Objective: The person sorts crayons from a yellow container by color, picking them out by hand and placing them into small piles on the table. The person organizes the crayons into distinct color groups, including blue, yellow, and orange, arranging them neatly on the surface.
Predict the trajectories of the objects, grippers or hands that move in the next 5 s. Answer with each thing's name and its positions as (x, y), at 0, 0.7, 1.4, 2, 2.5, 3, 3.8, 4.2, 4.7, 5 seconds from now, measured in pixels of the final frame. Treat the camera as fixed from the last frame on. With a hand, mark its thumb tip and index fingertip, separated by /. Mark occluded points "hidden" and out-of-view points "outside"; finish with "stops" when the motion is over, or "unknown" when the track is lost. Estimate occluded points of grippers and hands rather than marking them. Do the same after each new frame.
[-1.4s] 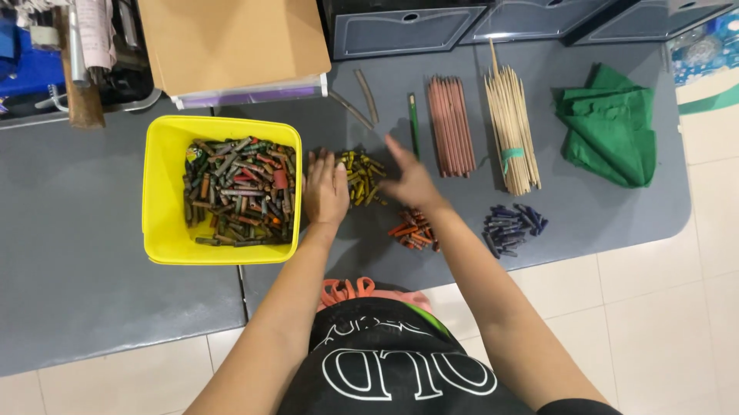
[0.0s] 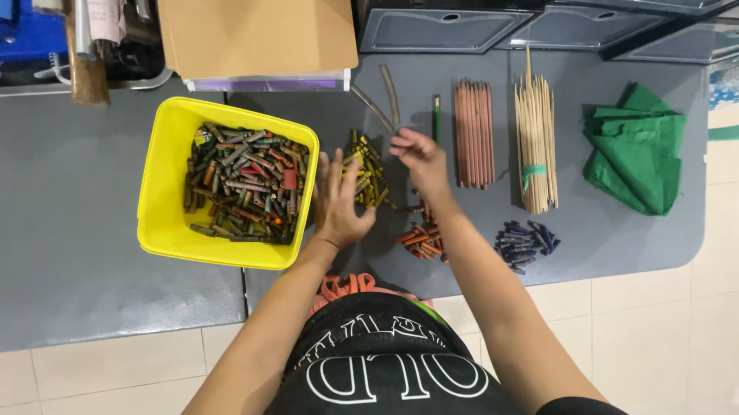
pile of yellow crayons: (366, 173) (367, 172) (367, 177) (366, 184) (366, 184) (367, 184) (364, 186) stops
right hand: (400, 153)/(402, 130) (390, 188)/(392, 168) (364, 140)/(363, 124) (361, 156)/(354, 147) (368, 159)/(359, 152) (364, 161)/(358, 157) (363, 159)/(362, 154) (365, 161)/(361, 156) (356, 168)/(347, 167) (364, 163)/(349, 157)

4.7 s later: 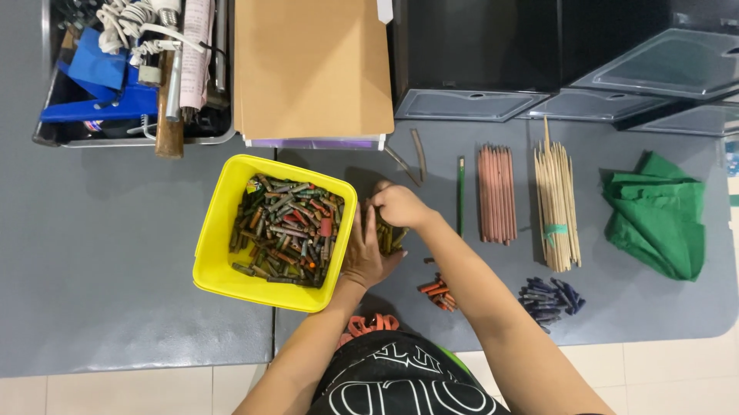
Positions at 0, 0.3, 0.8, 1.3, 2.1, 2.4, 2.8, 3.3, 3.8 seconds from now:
pile of orange crayons: (439, 293) (439, 293) (439, 293) (439, 293) (439, 293) (439, 293) (461, 285) stops
left hand: (404, 254)/(370, 205) (402, 251)/(375, 207) (403, 250)/(379, 207) (401, 249)/(382, 209) (397, 248)/(381, 211) (396, 239)/(378, 205) (453, 293)/(460, 240) (454, 301)/(469, 256) (462, 292)/(470, 259)
right hand: (379, 209)/(371, 207) (387, 204)/(373, 198) (396, 200)/(386, 193) (412, 173)/(418, 168) (437, 151)/(432, 144) (462, 188)/(459, 179) (470, 254)/(460, 241) (454, 316)/(489, 270) (445, 307)/(478, 265)

